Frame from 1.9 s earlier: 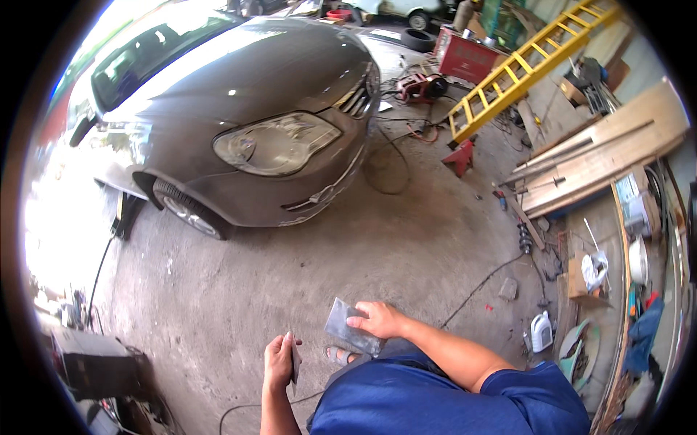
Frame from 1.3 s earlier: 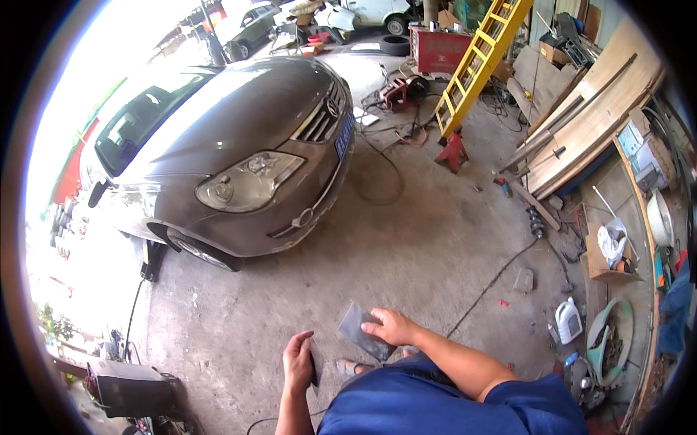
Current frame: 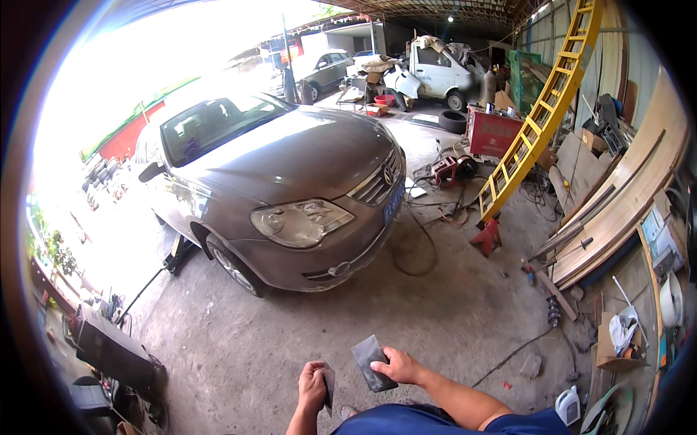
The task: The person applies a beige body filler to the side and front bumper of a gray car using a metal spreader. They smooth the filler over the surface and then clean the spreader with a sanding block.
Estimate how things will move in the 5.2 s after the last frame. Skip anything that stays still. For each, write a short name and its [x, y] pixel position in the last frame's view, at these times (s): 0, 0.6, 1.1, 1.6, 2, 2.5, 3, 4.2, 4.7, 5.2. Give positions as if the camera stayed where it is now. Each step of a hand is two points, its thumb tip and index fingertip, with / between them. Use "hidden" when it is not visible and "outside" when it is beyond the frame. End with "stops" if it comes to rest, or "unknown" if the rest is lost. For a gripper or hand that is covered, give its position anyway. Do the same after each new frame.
worn gray metal spreader: [374, 363] [368, 364] [360, 351] [367, 356] [362, 355] [351, 354] hidden [394, 349] [382, 370] [385, 350]
dark smooth metal spreader: [328, 388] [328, 369] [326, 351] [339, 348] [357, 347] [330, 348] [323, 345] [339, 372] [339, 393] [350, 392]
left hand: [321, 370]/[323, 365] [323, 360]/[324, 361] [329, 352]/[319, 340] [340, 349]/[334, 340] [351, 353]/[346, 350] [333, 352]/[326, 344] [323, 346]/[314, 337] [320, 350]/[336, 362] [355, 361]/[354, 365] [353, 365]/[353, 377]
right hand: [372, 364]/[376, 357] [368, 364]/[373, 357] [356, 363]/[349, 342] [360, 359]/[352, 348] [359, 361]/[351, 352] [353, 367]/[348, 343] [368, 368]/[361, 352] [391, 343]/[394, 340] [376, 368]/[384, 360] [384, 343]/[396, 343]

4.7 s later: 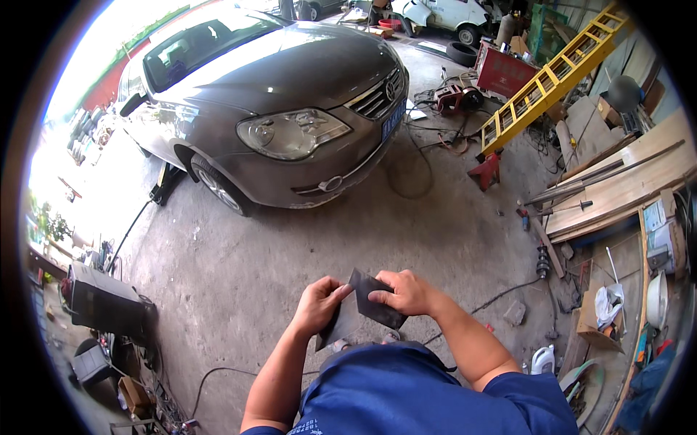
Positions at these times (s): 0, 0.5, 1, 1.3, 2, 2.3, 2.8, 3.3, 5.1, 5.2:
worn gray metal spreader: [378, 299] [382, 276] [372, 281] [363, 293] [367, 303] [367, 310] [369, 321] [368, 320] [390, 221] [395, 209]
dark smooth metal spreader: [328, 324] [340, 323] [342, 323] [337, 325] [307, 325] [312, 315] [325, 333] [329, 321] [373, 233] [380, 230]
left hand: [347, 287]/[346, 292] [345, 292]/[343, 305] [354, 294]/[357, 286] [357, 299]/[353, 310] [323, 293]/[329, 299] [318, 289]/[324, 297] [340, 303]/[340, 304] [337, 296]/[338, 302] [364, 222]/[364, 221] [367, 219]/[367, 219]
right hand: [371, 297]/[379, 287] [382, 267]/[394, 269] [372, 273]/[382, 273] [362, 284]/[373, 283] [362, 298]/[369, 292] [362, 305]/[368, 299] [362, 317]/[367, 309] [362, 304]/[369, 298] [392, 219]/[399, 227] [400, 211]/[406, 220]

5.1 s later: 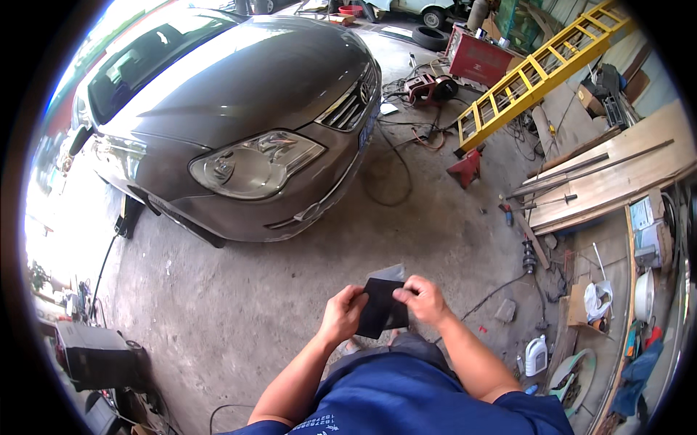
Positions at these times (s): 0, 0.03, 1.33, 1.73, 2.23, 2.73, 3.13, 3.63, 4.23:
worn gray metal spreader: [395, 291] [399, 277] [445, 208] [444, 205] [463, 182] [481, 157] [490, 164] [482, 143] [450, 83]
dark smooth metal spreader: [378, 308] [385, 304] [448, 196] [444, 195] [462, 174] [482, 151] [495, 160] [483, 142] [450, 80]
left hand: [365, 297]/[364, 293] [368, 292]/[367, 290] [297, 188]/[293, 205] [296, 215]/[294, 226] [354, 215]/[350, 217] [398, 162]/[396, 166] [395, 132]/[392, 135] [392, 105]/[388, 110] [395, 82]/[392, 86]
right hand: [398, 291]/[406, 296] [406, 281]/[412, 287] [452, 194]/[457, 201] [448, 192]/[454, 198] [465, 173]/[470, 178] [485, 149]/[488, 156] [498, 158]/[500, 166] [483, 141]/[486, 147] [451, 79]/[456, 83]

